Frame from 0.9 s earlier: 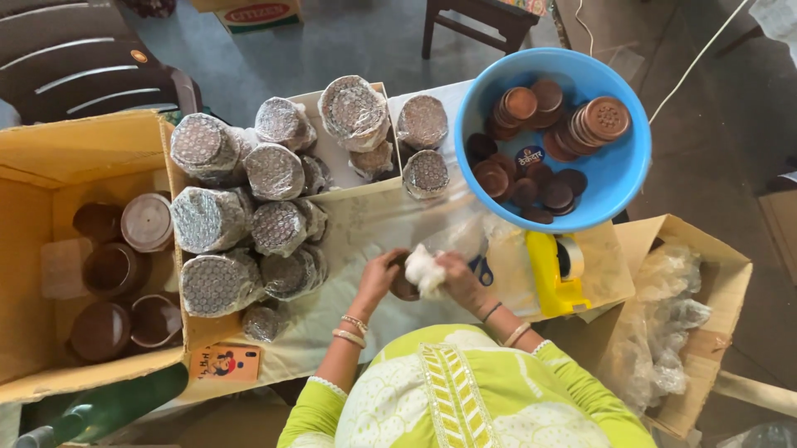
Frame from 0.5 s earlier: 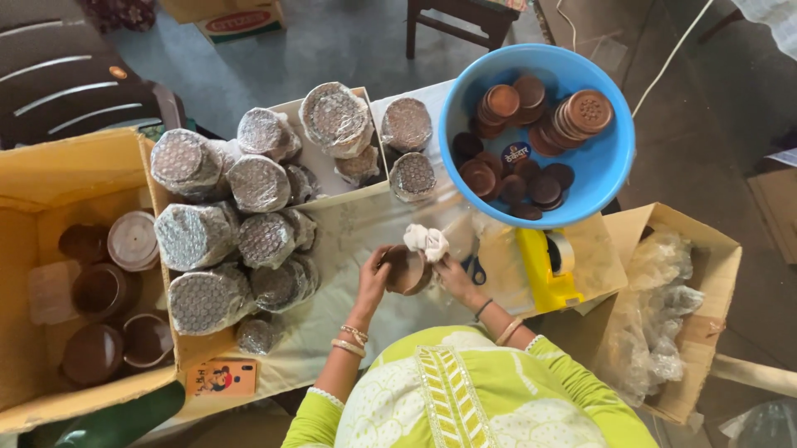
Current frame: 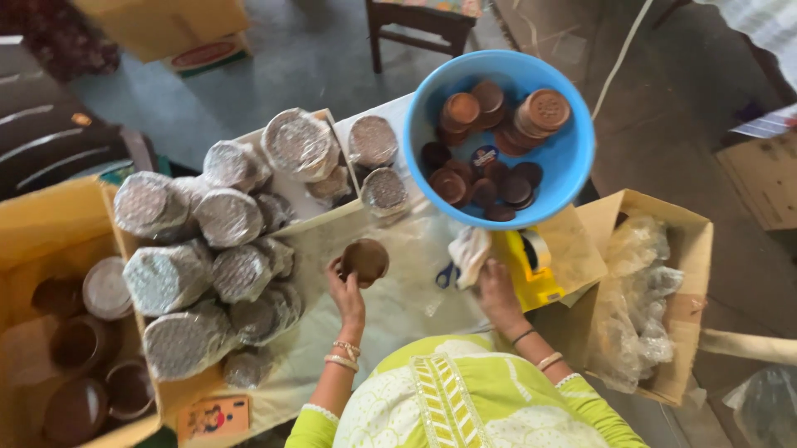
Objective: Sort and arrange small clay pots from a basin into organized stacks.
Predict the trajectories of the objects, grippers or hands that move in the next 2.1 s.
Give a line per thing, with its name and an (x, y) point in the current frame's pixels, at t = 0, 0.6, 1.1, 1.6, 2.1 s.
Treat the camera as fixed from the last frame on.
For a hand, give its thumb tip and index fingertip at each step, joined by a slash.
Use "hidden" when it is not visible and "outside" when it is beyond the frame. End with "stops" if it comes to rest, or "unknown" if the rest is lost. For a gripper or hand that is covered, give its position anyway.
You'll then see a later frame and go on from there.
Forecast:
small brown clay pot: (365, 261) (368, 273) (327, 272) (374, 275) (373, 279)
white wiping cloth: (470, 254) (493, 259) stops
left hand: (352, 272)/(341, 258) (350, 278)/(338, 266) (312, 275)/(309, 262) (359, 267)/(354, 257) (342, 285)/(331, 272)
right hand: (472, 285)/(474, 262) (414, 297)/(401, 266) (409, 299)/(399, 271) (419, 294)/(408, 280) (497, 177)/(496, 174)

